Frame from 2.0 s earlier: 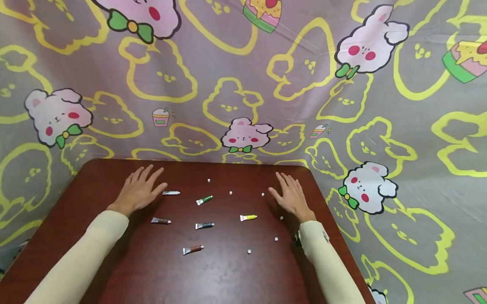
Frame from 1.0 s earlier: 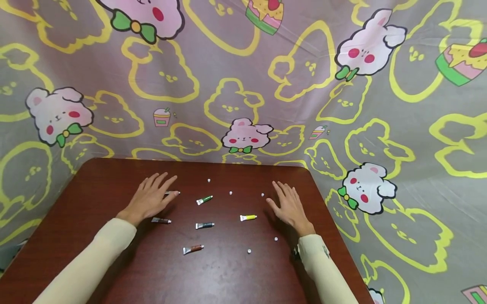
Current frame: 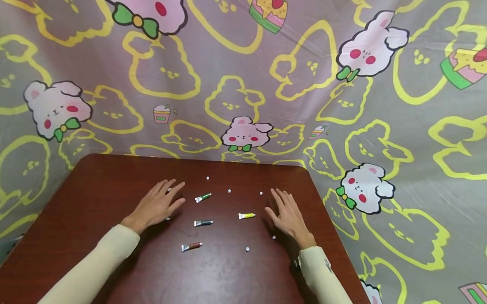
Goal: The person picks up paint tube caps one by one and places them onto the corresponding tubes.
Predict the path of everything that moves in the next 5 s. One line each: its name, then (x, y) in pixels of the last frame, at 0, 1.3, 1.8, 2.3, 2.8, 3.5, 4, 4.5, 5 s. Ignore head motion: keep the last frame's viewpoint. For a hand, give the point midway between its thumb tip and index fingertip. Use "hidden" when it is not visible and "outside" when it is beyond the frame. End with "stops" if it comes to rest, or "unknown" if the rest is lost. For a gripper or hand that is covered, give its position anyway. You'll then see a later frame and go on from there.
dark blue paint tube: (203, 223) (203, 223) (203, 223) (203, 223) (205, 221) (207, 222) (209, 221) (213, 221) (215, 218)
small white cap: (279, 216) (279, 216) (279, 216) (279, 216) (279, 218) (276, 216) (274, 215) (268, 217) (260, 217)
left hand: (182, 192) (199, 206) (203, 211) (205, 219) (204, 220) (203, 221) (205, 220) (209, 220) (211, 218)
right hand: (269, 200) (274, 212) (275, 217) (277, 220) (279, 219) (278, 218) (274, 219) (267, 219) (259, 220)

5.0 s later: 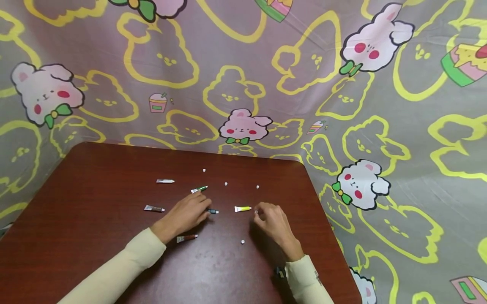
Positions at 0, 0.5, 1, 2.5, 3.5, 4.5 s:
dark blue paint tube: (212, 212) (214, 212) (216, 213) (217, 218) (219, 221) (220, 220)
small white cap: (256, 211) (250, 213) (245, 217) (233, 221) (227, 222) (226, 220)
left hand: (207, 212) (209, 213) (212, 214) (214, 218) (216, 220) (216, 220)
right hand: (255, 214) (250, 216) (245, 219) (232, 222) (226, 225) (224, 224)

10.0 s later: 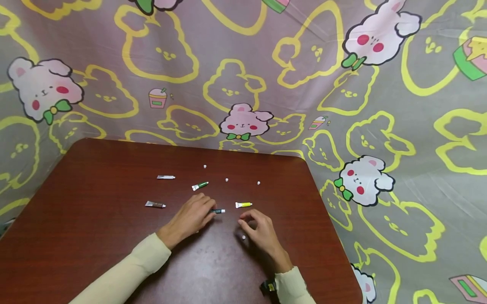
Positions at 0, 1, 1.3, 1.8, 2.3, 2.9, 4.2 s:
dark blue paint tube: (216, 211) (207, 208) (206, 208) (203, 209) stops
small white cap: (223, 211) (213, 207) (212, 207) (209, 208) stops
left hand: (214, 212) (204, 208) (203, 208) (200, 210) (198, 210) (195, 212) (190, 231)
right hand: (239, 221) (243, 225) (245, 227) (244, 230) (245, 232) (243, 235) (242, 238)

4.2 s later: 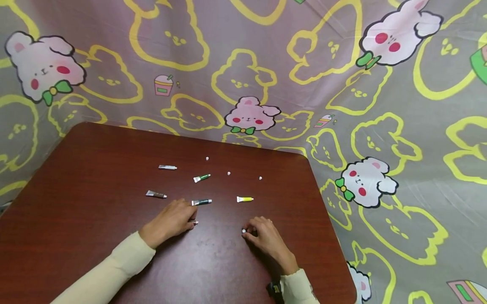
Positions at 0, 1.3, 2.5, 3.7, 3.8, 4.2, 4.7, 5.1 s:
red-brown paint tube: (193, 223) (202, 215) (214, 213) (218, 212) stops
small white cap: (243, 231) (242, 225) (239, 218) (237, 212) (236, 213) (235, 212) (232, 213) (229, 214)
left hand: (192, 224) (201, 217) (212, 213) (218, 212) stops
right hand: (243, 234) (242, 228) (240, 221) (236, 214) (235, 214) (234, 214) (230, 214) (227, 216)

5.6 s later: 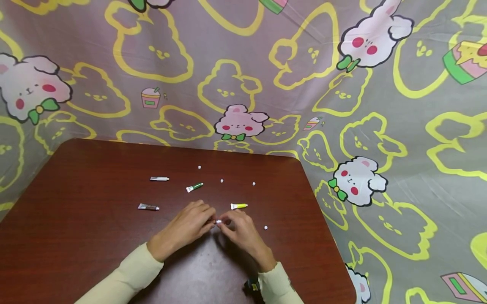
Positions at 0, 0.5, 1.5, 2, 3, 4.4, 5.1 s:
red-brown paint tube: (212, 222) (214, 222) (216, 221) (217, 221) (218, 222) (210, 221) (197, 227)
small white cap: (218, 221) (220, 221) (222, 221) (222, 221) (224, 223) (217, 221) (203, 226)
left hand: (213, 223) (216, 223) (218, 223) (218, 224) (220, 225) (212, 223) (198, 228)
right hand: (218, 224) (221, 224) (222, 225) (224, 227) (223, 228) (236, 224) (250, 222)

